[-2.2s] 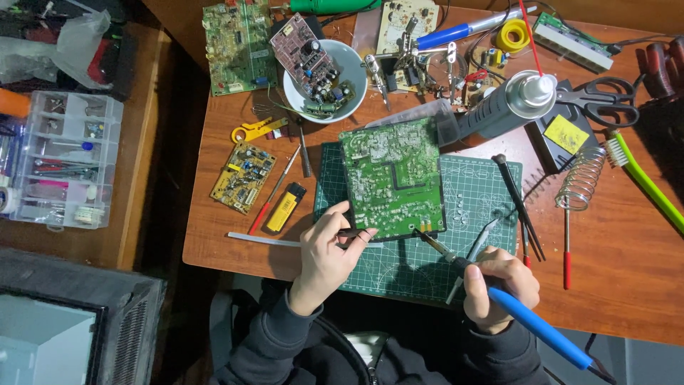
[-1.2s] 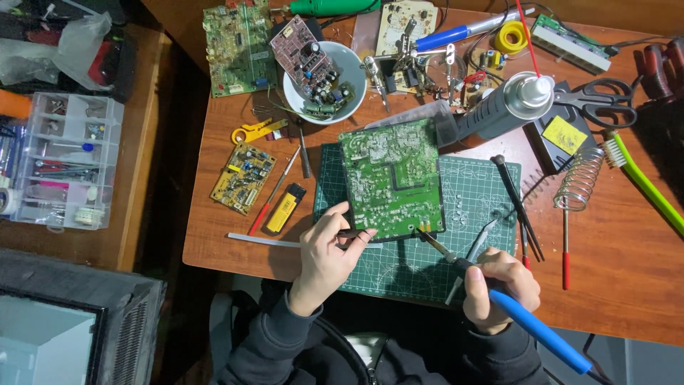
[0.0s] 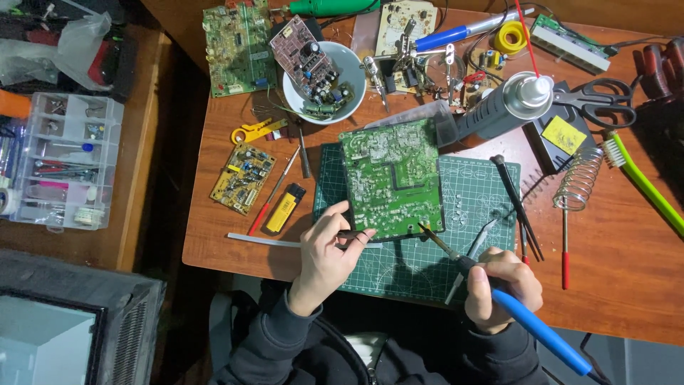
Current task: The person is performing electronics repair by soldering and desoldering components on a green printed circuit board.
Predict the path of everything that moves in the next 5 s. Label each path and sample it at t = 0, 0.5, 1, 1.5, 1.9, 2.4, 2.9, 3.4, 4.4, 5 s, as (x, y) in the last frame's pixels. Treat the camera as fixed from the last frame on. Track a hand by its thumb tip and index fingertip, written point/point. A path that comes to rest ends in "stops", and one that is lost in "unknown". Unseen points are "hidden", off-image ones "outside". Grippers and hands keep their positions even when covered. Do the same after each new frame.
black curved tweezers: (351, 234) (349, 243) (350, 246) (348, 245) (349, 245) (348, 248) (349, 248) (351, 247) (354, 244) (354, 240)

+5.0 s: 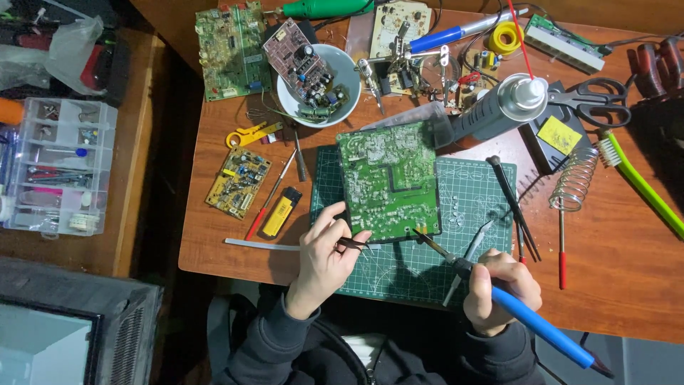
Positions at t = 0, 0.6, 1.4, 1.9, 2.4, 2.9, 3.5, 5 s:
right hand: (479, 265)/(482, 276) (474, 263)/(477, 273) (480, 266)/(484, 280) (475, 265)/(477, 276) (474, 265)/(478, 277) (474, 266)/(478, 277) (472, 265)/(476, 278) (465, 267)/(469, 281)

